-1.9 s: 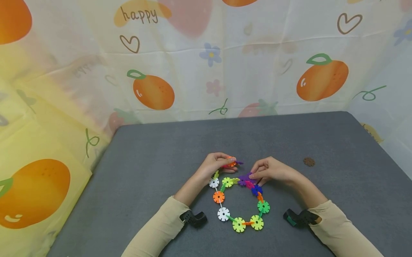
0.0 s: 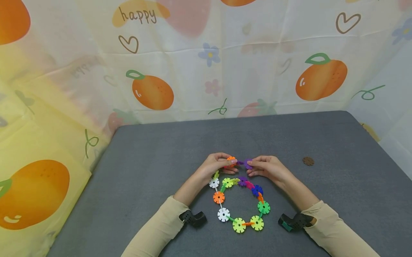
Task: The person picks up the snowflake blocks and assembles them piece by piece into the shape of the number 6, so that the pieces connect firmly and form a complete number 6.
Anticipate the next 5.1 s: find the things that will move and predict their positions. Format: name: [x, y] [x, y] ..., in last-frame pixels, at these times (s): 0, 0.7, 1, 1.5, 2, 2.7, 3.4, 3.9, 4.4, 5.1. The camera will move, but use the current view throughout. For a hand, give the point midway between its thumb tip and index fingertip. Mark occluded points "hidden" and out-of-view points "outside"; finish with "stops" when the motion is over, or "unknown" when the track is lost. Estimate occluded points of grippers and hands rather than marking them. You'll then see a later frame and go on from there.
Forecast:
brown snowflake block: [308, 161] [308, 161] [308, 161] [308, 161] [308, 161] [308, 161] [312, 163] [281, 154] [252, 167] [249, 164]
right hand: [243, 162] [242, 163] [242, 164] [242, 162] [266, 148] [303, 155] [304, 162] [278, 154] [251, 169] [246, 166]

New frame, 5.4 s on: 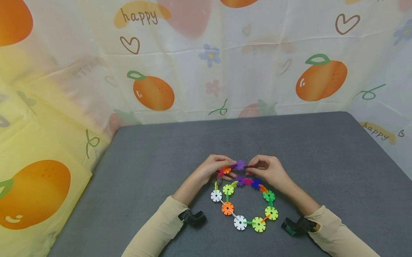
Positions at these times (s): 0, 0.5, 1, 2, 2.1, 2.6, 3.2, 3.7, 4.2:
multicolored snowflake block assembly: [245, 199] [250, 201] [250, 198] [252, 197] [250, 195] [251, 195] [252, 196] [253, 195] [243, 188]
purple snowflake block: [240, 165] [239, 166] [239, 164] [239, 164] [237, 163] [239, 164] [241, 164] [242, 167] [242, 157]
left hand: [232, 163] [231, 165] [231, 162] [232, 163] [231, 162] [232, 163] [233, 163] [230, 159] [227, 156]
right hand: [244, 168] [243, 169] [242, 166] [244, 165] [245, 163] [243, 167] [242, 167] [251, 174] [250, 178]

